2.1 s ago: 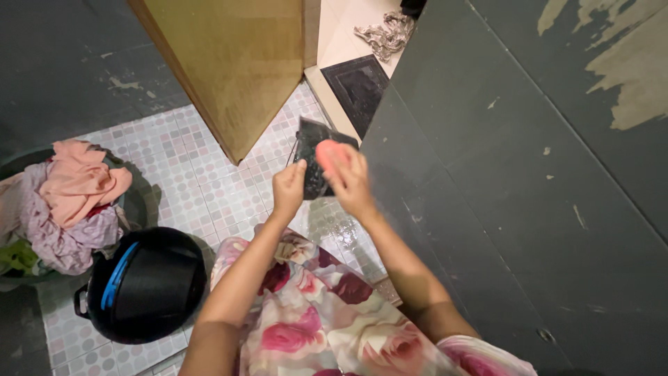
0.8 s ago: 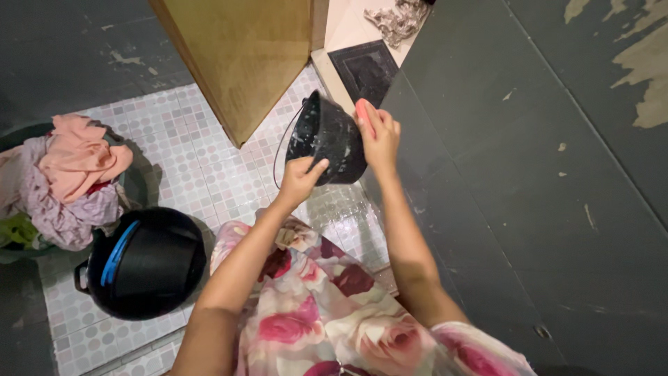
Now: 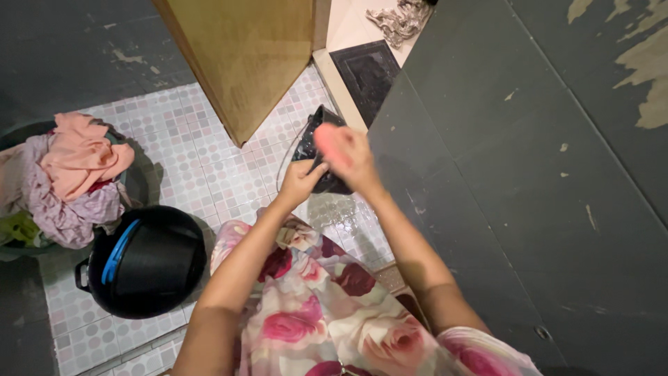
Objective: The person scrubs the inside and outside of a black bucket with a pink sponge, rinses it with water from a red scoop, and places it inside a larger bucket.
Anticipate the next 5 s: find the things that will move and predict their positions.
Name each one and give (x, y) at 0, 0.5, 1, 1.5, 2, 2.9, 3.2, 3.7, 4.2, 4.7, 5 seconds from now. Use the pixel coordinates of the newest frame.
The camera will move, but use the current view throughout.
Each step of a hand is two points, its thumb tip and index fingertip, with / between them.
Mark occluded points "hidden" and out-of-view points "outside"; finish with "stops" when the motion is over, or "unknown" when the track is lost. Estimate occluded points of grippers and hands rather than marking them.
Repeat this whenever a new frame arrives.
small black bucket with wire handle: (322, 155) (315, 135) (309, 132) (317, 120) (317, 112) (337, 164) (338, 161) (313, 143) (323, 138) (287, 114) (287, 114)
pink scrubbing sponge brush: (331, 143) (350, 127) (349, 124) (318, 150) (354, 134) (357, 121) (354, 114) (359, 138) (363, 121) (323, 115) (325, 107)
left hand: (326, 167)/(321, 177) (316, 147)/(310, 162) (288, 131)/(299, 141) (275, 128)/(296, 127) (268, 128)/(289, 120) (328, 168)/(332, 159) (329, 174)/(333, 164) (339, 175)/(342, 161) (327, 151)/(329, 139) (306, 129)/(307, 115) (304, 122)/(302, 117)
right hand: (337, 147)/(343, 127) (338, 142)/(350, 122) (333, 141)/(342, 119) (320, 161)/(327, 141) (349, 149)/(363, 130) (345, 139)/(342, 125) (352, 120)/(345, 111) (369, 126)/(365, 114) (356, 130)/(363, 115) (333, 120)/(342, 100) (332, 115)/(340, 94)

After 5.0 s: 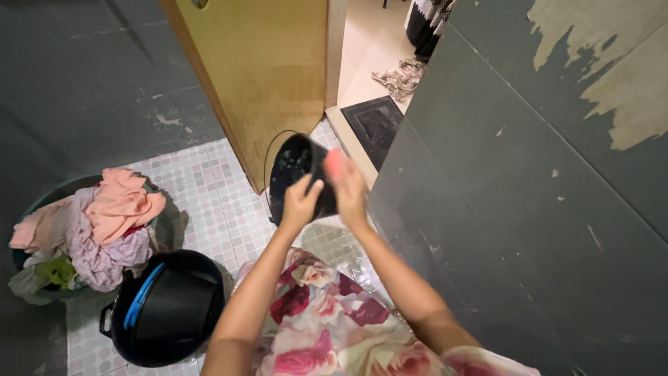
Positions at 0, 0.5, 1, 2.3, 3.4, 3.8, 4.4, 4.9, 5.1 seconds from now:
small black bucket with wire handle: (303, 175) (315, 180) (304, 181) (312, 192) (309, 185) (311, 177) (304, 181) (299, 176) (305, 176)
pink scrubbing sponge brush: (335, 166) (355, 159) (340, 166) (316, 181) (339, 160) (350, 153) (341, 164) (326, 172) (305, 195)
left hand: (318, 181)/(316, 177) (321, 189)/(320, 183) (326, 196)/(325, 187) (313, 193)/(316, 191) (318, 190)/(318, 190) (311, 179)/(313, 176) (284, 169)/(296, 170) (275, 172)/(293, 179) (275, 174)/(290, 181)
right hand: (342, 172)/(347, 154) (350, 170)/(353, 153) (350, 159)/(345, 145) (319, 188)/(318, 168) (339, 171)/(340, 151) (342, 167)/(348, 155) (335, 179)/(342, 162) (324, 186)/(330, 167) (307, 208)/(306, 190)

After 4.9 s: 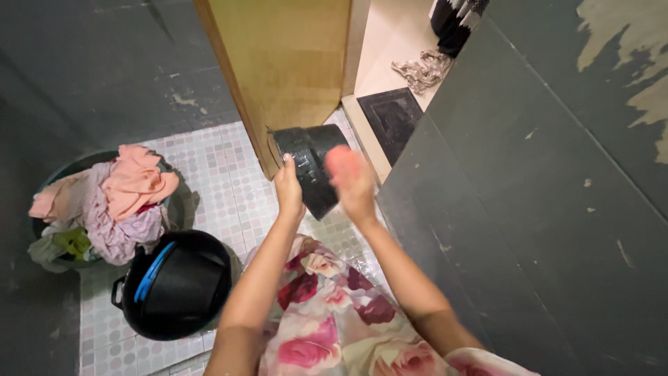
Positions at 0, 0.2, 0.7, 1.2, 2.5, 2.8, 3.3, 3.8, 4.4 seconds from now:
small black bucket with wire handle: (312, 165) (318, 165) (314, 169) (325, 208) (326, 179) (326, 182) (321, 178) (312, 175) (322, 178)
pink scrubbing sponge brush: (340, 163) (318, 184) (367, 159) (354, 167) (349, 144) (349, 158) (356, 142) (352, 147) (373, 143)
left hand: (289, 160)/(305, 167) (288, 161)/(303, 170) (271, 164)/(288, 153) (307, 174)/(310, 190) (345, 206)/(328, 211) (324, 182)/(314, 194) (296, 167)/(294, 186) (269, 154)/(287, 155) (277, 153)/(293, 161)
right hand: (338, 176)/(345, 158) (320, 197)/(320, 180) (360, 175)/(371, 156) (359, 164)/(346, 158) (362, 141)/(350, 134) (357, 154)/(354, 147) (356, 146)/(348, 138) (358, 157)/(362, 140) (380, 155)/(377, 141)

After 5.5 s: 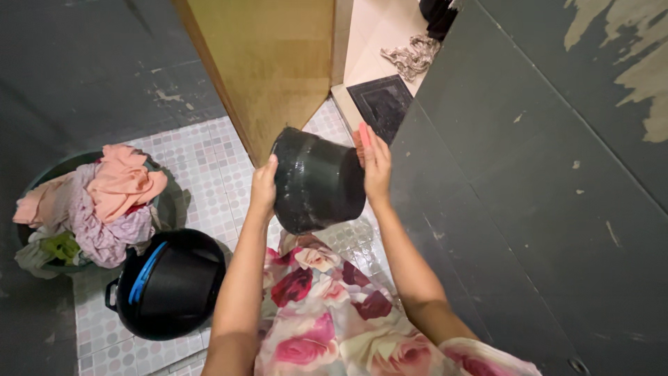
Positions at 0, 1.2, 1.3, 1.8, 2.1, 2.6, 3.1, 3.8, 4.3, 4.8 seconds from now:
small black bucket with wire handle: (316, 181) (327, 171) (332, 168) (370, 178) (373, 168) (360, 148) (349, 143) (318, 145) (310, 146) (332, 141)
pink scrubbing sponge brush: (363, 142) (386, 141) (392, 133) (334, 146) (341, 143) (330, 156) (342, 122) (341, 145) (319, 165) (309, 164)
left hand: (271, 158)/(287, 165) (296, 155)/(264, 124) (289, 172)/(288, 151) (321, 192)/(325, 165) (328, 180)/(330, 162) (318, 177)/(317, 141) (311, 183)/(296, 145) (286, 174)/(283, 132) (277, 176)/(276, 137) (300, 171)/(295, 142)
right hand: (365, 155)/(365, 139) (371, 157)/(381, 124) (387, 140)/(403, 119) (333, 154)/(339, 131) (325, 155)/(351, 133) (338, 145)/(337, 138) (322, 140)/(345, 126) (326, 162)/(330, 142) (329, 178)/(322, 162) (308, 163)/(311, 143)

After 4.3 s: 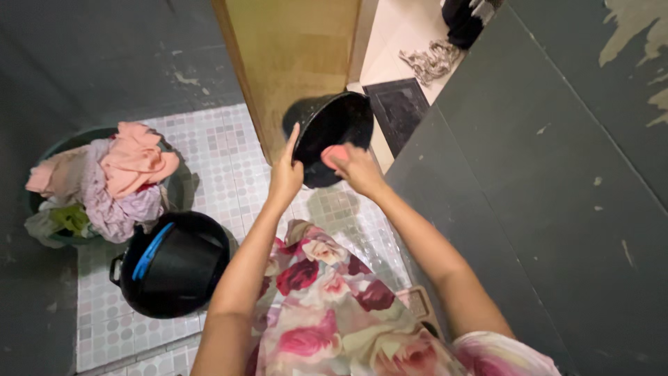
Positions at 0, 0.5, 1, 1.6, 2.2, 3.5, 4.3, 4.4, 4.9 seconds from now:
small black bucket with wire handle: (329, 137) (351, 133) (369, 143) (360, 117) (356, 78) outside outside outside outside
pink scrubbing sponge brush: (335, 157) (325, 155) (359, 113) (331, 129) (336, 110) outside outside outside outside
left hand: (294, 165)/(295, 125) (317, 162)/(313, 131) (333, 180)/(321, 139) (321, 163)/(311, 121) (322, 111)/(316, 70) outside outside outside outside
right hand: (344, 170)/(338, 154) (324, 154)/(328, 134) (352, 117)/(359, 111) (326, 136)/(328, 120) (337, 112)/(335, 107) outside outside outside outside

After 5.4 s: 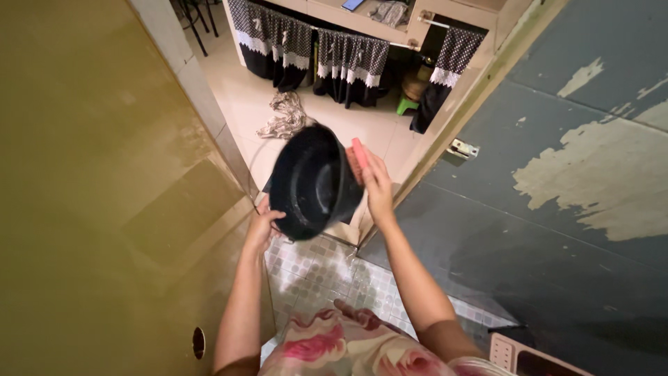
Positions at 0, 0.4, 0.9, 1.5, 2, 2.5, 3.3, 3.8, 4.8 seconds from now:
small black bucket with wire handle: (314, 183) (302, 194) (291, 204) (284, 207) (287, 207) (307, 208) (310, 204) (296, 191) (347, 182)
pink scrubbing sponge brush: (357, 159) (348, 160) (323, 148) (329, 157) (317, 149) (314, 141) (327, 143) (352, 155) (337, 143)
left hand: (281, 214)/(280, 189) (264, 203)/(266, 182) (260, 176)/(261, 162) (260, 170)/(258, 155) (259, 169)/(260, 155) (278, 166)/(283, 150) (283, 164)/(286, 151) (272, 158)/(273, 144) (309, 164)/(312, 148)
right hand: (367, 161)/(366, 145) (356, 157)/(346, 142) (336, 150)/(319, 140) (335, 154)/(312, 146) (335, 150)/(313, 141) (340, 142)/(317, 137) (346, 143)/(325, 137) (349, 147)/(331, 134) (333, 152)/(352, 132)

